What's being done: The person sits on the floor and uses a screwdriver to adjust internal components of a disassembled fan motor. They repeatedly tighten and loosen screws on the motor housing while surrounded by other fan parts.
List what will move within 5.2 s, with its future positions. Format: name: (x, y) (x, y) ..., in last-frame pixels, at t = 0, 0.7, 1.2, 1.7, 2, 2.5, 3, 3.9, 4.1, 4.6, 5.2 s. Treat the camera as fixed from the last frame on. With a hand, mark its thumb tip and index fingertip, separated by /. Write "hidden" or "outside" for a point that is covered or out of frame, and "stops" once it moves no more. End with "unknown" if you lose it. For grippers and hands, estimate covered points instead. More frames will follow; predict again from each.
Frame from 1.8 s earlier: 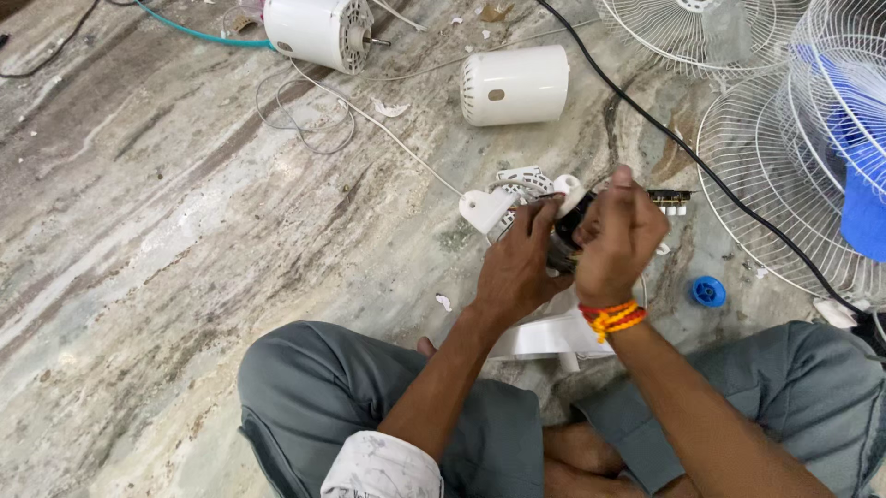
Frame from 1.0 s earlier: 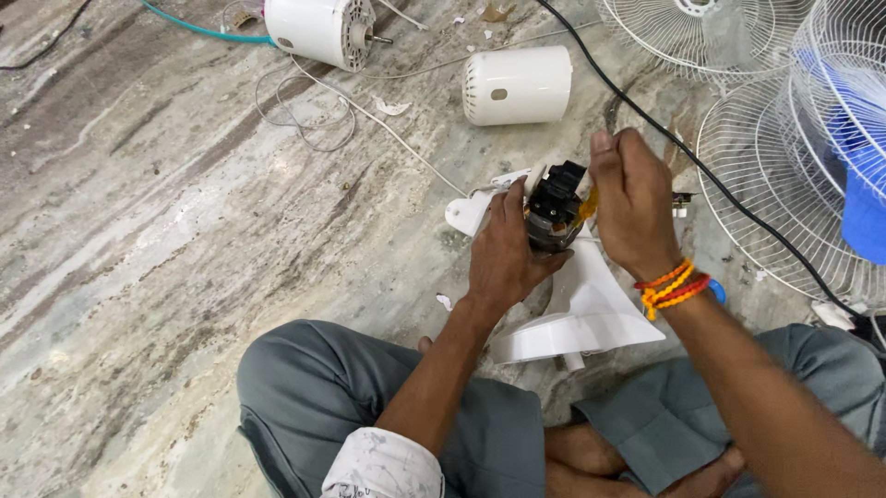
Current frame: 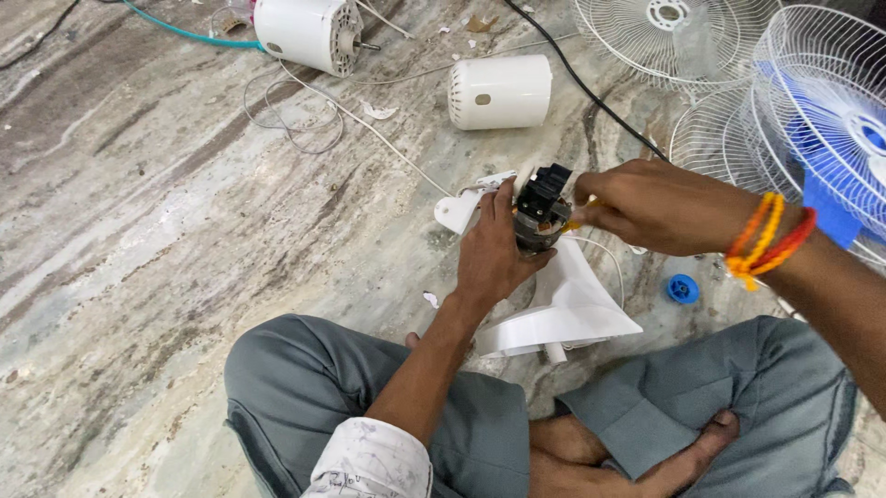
yellow-handled screwdriver: (576, 223) (570, 224) (572, 225) (584, 229) (580, 233) (572, 240) (580, 236) (568, 237) (571, 234) (565, 231) (573, 228)
left hand: (553, 255)/(508, 177) (552, 256)/(509, 175) (554, 257)/(509, 176) (552, 258)/(513, 176) (556, 264)/(524, 181) (555, 263)/(518, 182) (555, 261)/(521, 180) (555, 265)/(530, 180) (556, 259)/(525, 176) stops
right hand: (569, 225)/(587, 213) (572, 224)/(595, 215) (574, 221)/(614, 227) (582, 221)/(619, 238) (584, 232)/(612, 237) (586, 247)/(611, 241) (586, 236)/(620, 233) (576, 241)/(599, 234) (580, 230)/(609, 223) (570, 241)/(620, 226) (578, 238)/(595, 225)

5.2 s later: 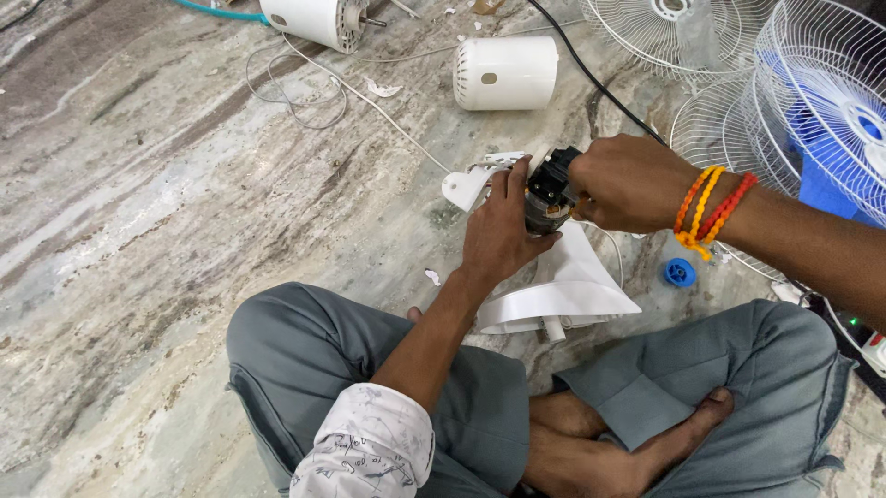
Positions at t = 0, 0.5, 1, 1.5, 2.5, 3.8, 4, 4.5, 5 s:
right hand: (581, 219)/(598, 206) (578, 215)/(620, 211) (590, 212)/(606, 203) (576, 216)/(611, 203) (579, 223)/(570, 218) (580, 207)/(602, 208) (587, 207)/(627, 211) (583, 218)/(592, 203) (588, 215)/(607, 200)

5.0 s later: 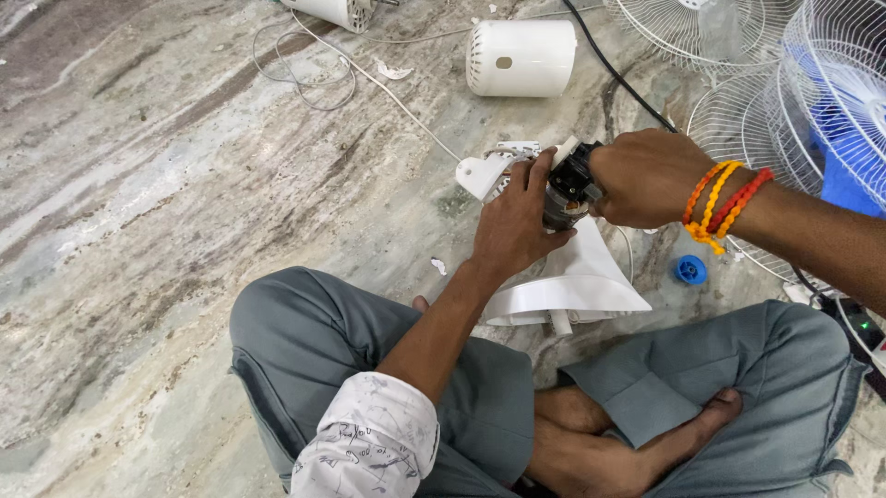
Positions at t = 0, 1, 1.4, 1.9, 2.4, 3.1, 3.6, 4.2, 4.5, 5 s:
right hand: (603, 212)/(624, 196) (608, 215)/(616, 212) (600, 214)/(634, 203) (604, 204)/(629, 215) (617, 210)/(626, 209) (598, 202)/(626, 205) (594, 210)/(623, 208) (595, 226)/(607, 209) (605, 206)/(625, 206) (607, 219)/(607, 210)

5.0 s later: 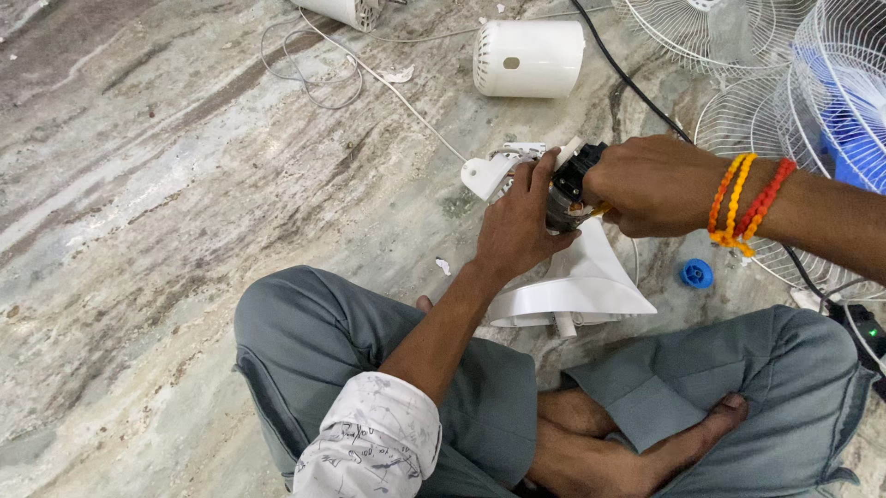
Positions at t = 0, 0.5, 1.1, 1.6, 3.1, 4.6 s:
right hand: (616, 222)/(617, 213) (611, 210)/(650, 210) (613, 214)/(630, 210) (607, 208)/(644, 212) (596, 213)/(615, 206) (593, 207)/(641, 213)

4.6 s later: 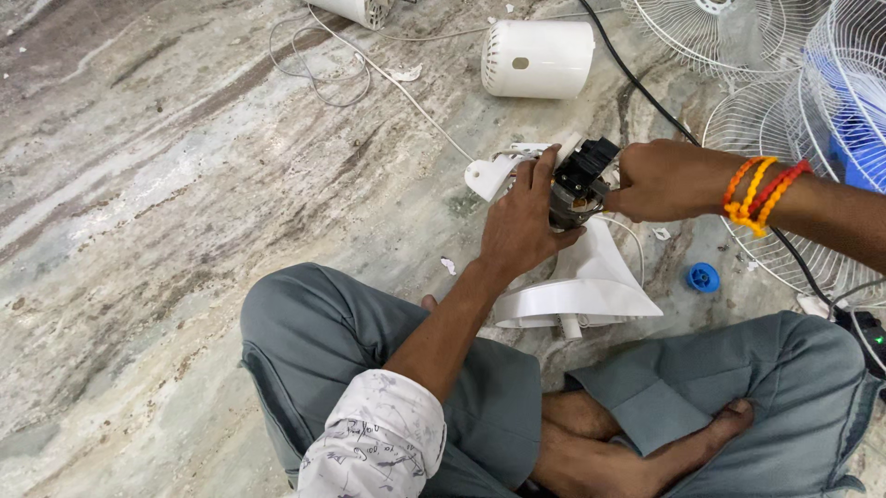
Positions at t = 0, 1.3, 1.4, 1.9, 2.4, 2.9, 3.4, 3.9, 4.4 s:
right hand: (601, 207)/(649, 214) (613, 224)/(629, 211) (613, 220)/(626, 212) (609, 214)/(624, 200) (612, 214)/(636, 208) (612, 217)/(641, 217) (606, 221)/(616, 219) (634, 217)/(635, 219) (627, 212)/(648, 216)

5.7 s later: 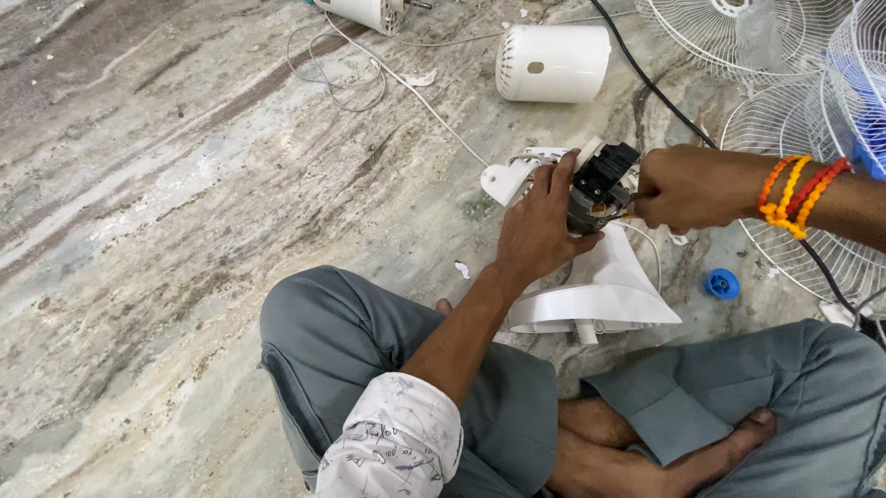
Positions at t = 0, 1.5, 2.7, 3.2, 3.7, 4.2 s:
yellow-handled screwdriver: (627, 210) (627, 211) (625, 216) (610, 216) (628, 209) (643, 214)
right hand: (634, 213)/(660, 225) (633, 212)/(656, 224) (650, 219)/(665, 229) (645, 224)/(643, 218) (628, 219)/(643, 221) (653, 232)/(667, 220)

